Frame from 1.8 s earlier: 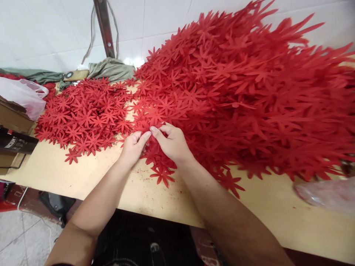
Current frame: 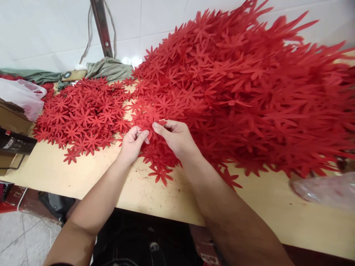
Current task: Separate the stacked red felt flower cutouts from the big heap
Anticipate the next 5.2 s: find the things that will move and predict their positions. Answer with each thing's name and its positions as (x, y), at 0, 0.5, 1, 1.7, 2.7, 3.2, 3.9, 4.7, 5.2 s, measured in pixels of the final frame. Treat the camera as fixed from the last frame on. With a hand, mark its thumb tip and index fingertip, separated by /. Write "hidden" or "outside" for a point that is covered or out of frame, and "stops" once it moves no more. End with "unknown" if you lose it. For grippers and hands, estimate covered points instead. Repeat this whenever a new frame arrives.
stack of red felt flower cutouts: (151, 122) (164, 115) (151, 123) (151, 122) (161, 118) (158, 120) (171, 117) (154, 122) (151, 124)
left hand: (150, 130)/(145, 138) (146, 130)/(135, 129) (146, 128)/(141, 131) (144, 127)/(140, 133) (140, 125)/(133, 126) (140, 125)/(133, 137) (146, 128)/(140, 135) (154, 135)/(152, 127) (139, 125)/(133, 126)
right hand: (150, 126)/(153, 133) (166, 115)/(171, 119) (160, 121)/(161, 122) (154, 124)/(159, 126) (163, 117)/(172, 127) (162, 116)/(167, 127) (164, 119)/(167, 119) (150, 123)/(156, 137) (154, 128)/(154, 119)

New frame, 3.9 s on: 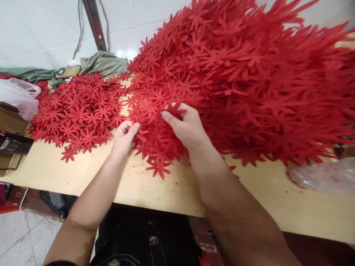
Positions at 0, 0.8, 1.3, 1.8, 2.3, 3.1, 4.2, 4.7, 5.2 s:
stack of red felt flower cutouts: (166, 111) (149, 117) (146, 119) (141, 118) (148, 117) (143, 123) (152, 116) (143, 120) (146, 119)
left hand: (141, 123)/(136, 131) (149, 129)/(147, 121) (134, 120)/(129, 122) (142, 123)/(138, 135) (148, 125)/(142, 130) (151, 132)/(138, 133) (141, 124)/(134, 123) (143, 123)/(133, 126) (136, 120)/(131, 125)
right hand: (159, 113)/(162, 112) (145, 118)/(152, 131) (150, 123)/(149, 113) (140, 125)/(143, 119) (150, 116)/(150, 120) (142, 131)/(142, 130) (156, 118)/(160, 115) (147, 121)/(148, 116) (154, 118)/(159, 114)

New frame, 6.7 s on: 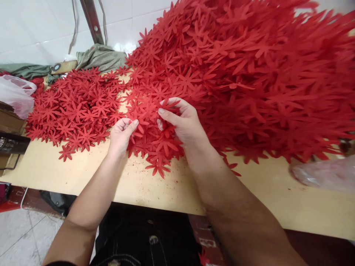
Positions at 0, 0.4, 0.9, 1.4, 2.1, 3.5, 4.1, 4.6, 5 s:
stack of red felt flower cutouts: (152, 112) (147, 119) (160, 111) (166, 119) (156, 113) (147, 116) (146, 116) (147, 115) (152, 114)
left hand: (141, 120)/(132, 126) (146, 123)/(140, 127) (140, 125)/(135, 113) (135, 135)/(145, 124) (134, 119)/(130, 119) (133, 116)/(128, 127) (133, 117)/(129, 123) (144, 126)/(143, 116) (134, 117)/(130, 128)
right hand: (156, 111)/(163, 108) (138, 130)/(143, 121) (157, 111)/(165, 91) (164, 108)/(168, 91) (158, 110)/(161, 98) (153, 115)/(159, 109) (153, 116)/(157, 110) (150, 119)/(154, 115) (159, 108)/(164, 105)

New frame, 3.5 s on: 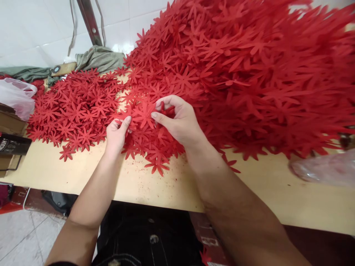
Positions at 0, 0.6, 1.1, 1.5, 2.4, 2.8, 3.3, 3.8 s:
stack of red felt flower cutouts: (145, 115) (144, 115) (145, 114) (150, 113) (162, 109) (164, 114) (146, 112) (144, 115)
left hand: (132, 115)/(126, 126) (132, 117)/(128, 122) (142, 125)/(141, 115) (132, 116)/(129, 127) (133, 118)/(124, 109) (159, 135)/(159, 131) (146, 124)/(143, 119) (129, 116)/(126, 120)
right hand: (151, 114)/(156, 108) (151, 115)/(155, 109) (148, 118)/(152, 114) (156, 107)/(161, 104) (159, 105)/(161, 99) (154, 108)/(158, 100) (148, 110)/(146, 115) (147, 120)/(144, 107)

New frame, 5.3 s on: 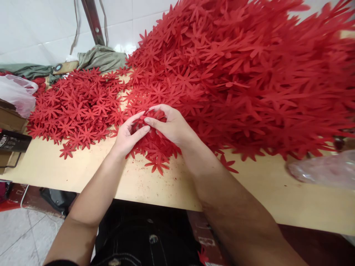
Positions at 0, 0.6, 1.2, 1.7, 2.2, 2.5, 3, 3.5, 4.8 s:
stack of red felt flower cutouts: (150, 118) (146, 117) (144, 120) (150, 112) (154, 108) (150, 111) (139, 116) (141, 115) (153, 109)
left hand: (151, 127)/(146, 114) (132, 116)/(130, 117) (140, 118)/(132, 124) (137, 115)/(134, 121) (133, 117)/(130, 107) (147, 124)/(146, 112) (131, 115)/(127, 119) (137, 117)/(134, 120) (137, 119)/(137, 113)
right hand: (142, 120)/(147, 114) (146, 124)/(146, 111) (139, 128)/(139, 114) (154, 110)/(160, 111) (153, 113)/(154, 102) (149, 112)/(153, 111) (144, 123)/(145, 111) (141, 120)/(150, 123) (152, 110)/(157, 118)

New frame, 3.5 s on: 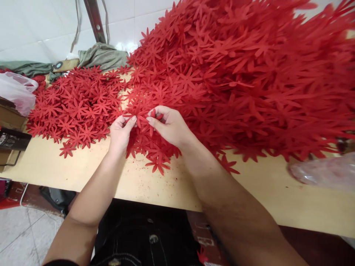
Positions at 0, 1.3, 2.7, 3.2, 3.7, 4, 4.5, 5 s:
stack of red felt flower cutouts: (143, 114) (154, 108) (146, 115) (143, 113) (144, 116) (145, 116) (142, 112) (148, 114)
left hand: (139, 116)/(135, 119) (138, 118)/(138, 112) (130, 112)/(130, 119) (136, 114)/(135, 120) (144, 120)/(141, 121) (140, 117)/(138, 119) (143, 118)/(140, 119) (150, 121)/(145, 126)
right hand: (143, 120)/(151, 122) (153, 109)/(158, 117) (147, 118)/(152, 122) (147, 114)/(154, 122) (147, 119)/(149, 123) (145, 118)/(152, 125) (145, 116)/(147, 107) (147, 111)/(156, 124)

